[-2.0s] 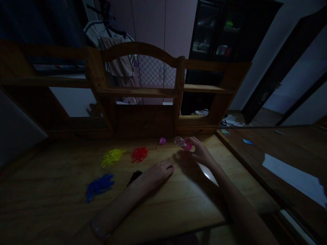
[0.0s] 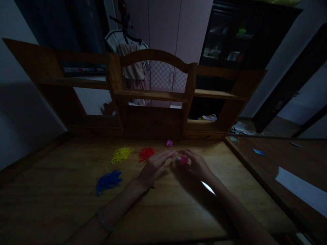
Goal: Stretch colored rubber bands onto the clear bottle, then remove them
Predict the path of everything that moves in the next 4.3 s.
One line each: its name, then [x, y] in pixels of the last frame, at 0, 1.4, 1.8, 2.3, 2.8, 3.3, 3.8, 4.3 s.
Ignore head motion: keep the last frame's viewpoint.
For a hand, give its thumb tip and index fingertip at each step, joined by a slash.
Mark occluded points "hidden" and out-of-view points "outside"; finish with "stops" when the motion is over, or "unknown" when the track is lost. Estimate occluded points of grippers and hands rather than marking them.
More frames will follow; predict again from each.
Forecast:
clear plastic bottle: [181, 160] [180, 159] [185, 156] [194, 152] [194, 148] [197, 144] [193, 146] [189, 149]
left hand: [169, 161]/[177, 153] [171, 162]/[178, 152] [162, 151]/[168, 145] [168, 165]/[171, 164] [172, 165]/[175, 168] [190, 171]/[190, 171] [184, 135]/[181, 134] [186, 141]/[190, 142]
right hand: [182, 164]/[179, 154] [183, 163]/[178, 153] [188, 161]/[184, 151] [198, 159]/[194, 150] [199, 155]/[195, 145] [200, 152]/[199, 143] [194, 153]/[195, 144] [191, 155]/[189, 146]

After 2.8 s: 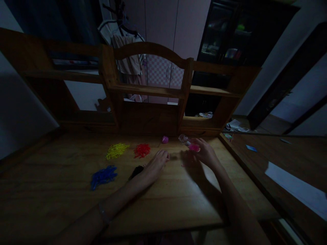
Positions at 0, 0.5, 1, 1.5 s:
left hand: [168, 160]/[170, 163] [185, 165]/[185, 165] [179, 131]/[176, 129] [181, 136]/[185, 138]
right hand: [193, 150]/[190, 141] [195, 148]/[194, 139] [189, 148]/[190, 139] [186, 151]/[185, 141]

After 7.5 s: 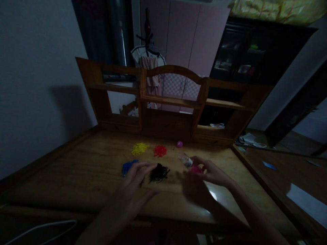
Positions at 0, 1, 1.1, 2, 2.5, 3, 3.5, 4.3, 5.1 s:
clear plastic bottle: [191, 164] [175, 168] [175, 168] [174, 167] [174, 167] [175, 166] [175, 165] [173, 169] [176, 163]
bunch of black rubber bands: [159, 173] [159, 170] [160, 170] [160, 168] [160, 168] [161, 167] [161, 167] [161, 171] [163, 164]
left hand: [155, 188]/[155, 164] [158, 173]/[162, 169] [159, 172]/[162, 169] [160, 161]/[163, 160] [160, 164]/[161, 162] [161, 164]/[164, 163] [161, 163]/[162, 158] [163, 169]/[165, 160] [163, 157]/[167, 151]
right hand: [195, 174]/[190, 162] [180, 172]/[172, 163] [179, 172]/[172, 161] [176, 171]/[173, 159] [178, 172]/[174, 159] [180, 170]/[175, 158] [178, 171]/[175, 157] [178, 176]/[171, 161] [179, 169]/[174, 157]

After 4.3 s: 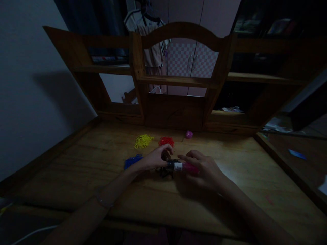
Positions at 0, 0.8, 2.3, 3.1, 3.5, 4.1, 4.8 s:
clear plastic bottle: [182, 167] [186, 159] [189, 162] [188, 158] [185, 162] [188, 155] [192, 150]
bunch of black rubber bands: [168, 168] [169, 163] [180, 161] [181, 155] [182, 162] [185, 154] [189, 148]
left hand: [170, 165]/[172, 155] [169, 154]/[174, 146] [171, 161]/[172, 159] [172, 155]/[176, 154] [175, 158]/[172, 152] [172, 152]/[177, 139] [167, 153]/[173, 152]
right hand: [188, 175]/[179, 158] [189, 167]/[183, 153] [197, 169]/[188, 157] [193, 166]/[187, 154] [188, 169]/[182, 156] [189, 163]/[184, 150] [191, 157]/[188, 146]

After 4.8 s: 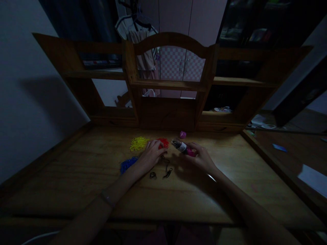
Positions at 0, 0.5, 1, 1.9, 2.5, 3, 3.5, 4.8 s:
clear plastic bottle: [185, 148] [185, 149] [185, 149] [186, 159] [186, 167] [180, 162] [180, 160] [195, 142]
bunch of black rubber bands: [183, 147] [183, 148] [184, 149] [187, 159] [188, 168] [182, 163] [181, 161] [200, 146]
small tangle of black rubber bands: [168, 174] [168, 174] [168, 174] [169, 170] [170, 168] [167, 160] hidden hidden
left hand: [163, 153]/[168, 152] [163, 152]/[165, 152] [162, 155]/[164, 157] unknown
right hand: [185, 156]/[182, 145] [185, 155]/[182, 146] [185, 156]/[182, 146] [192, 166]/[183, 155] [195, 173]/[182, 163] [185, 168]/[178, 155] [182, 169]/[175, 155] [194, 151]/[192, 142]

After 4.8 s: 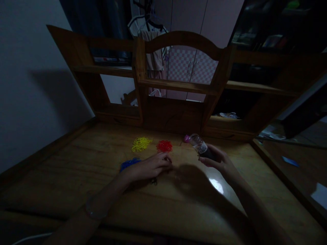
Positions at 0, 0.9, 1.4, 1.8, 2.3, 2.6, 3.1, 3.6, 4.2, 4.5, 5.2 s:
clear plastic bottle: [203, 148] [194, 154] [194, 154] [190, 160] [191, 160] [193, 158] [192, 157] [191, 158] [191, 159] [192, 159] [202, 155]
bunch of black rubber bands: [207, 153] [199, 158] [199, 158] [196, 163] [196, 164] [199, 161] [198, 161] [197, 161] [197, 162] [198, 162] [200, 158]
small loop of black rubber bands: [154, 181] [160, 176] [167, 159] [174, 144] [179, 148] [184, 145] hidden hidden hidden hidden hidden
single black rubber band: hidden hidden hidden [160, 187] [160, 187] [160, 187] [160, 187] [159, 184] [182, 147] [189, 152] hidden
left hand: [168, 168]/[175, 171] [156, 181]/[166, 178] unknown
right hand: [201, 159]/[199, 148] [194, 163]/[192, 152] [194, 165]/[190, 152] [190, 171]/[186, 156] [191, 172]/[185, 155] [193, 169]/[188, 155] [193, 168]/[188, 155] [192, 169]/[187, 155] [191, 169]/[186, 155] [191, 169]/[187, 155] [201, 168]/[198, 154]

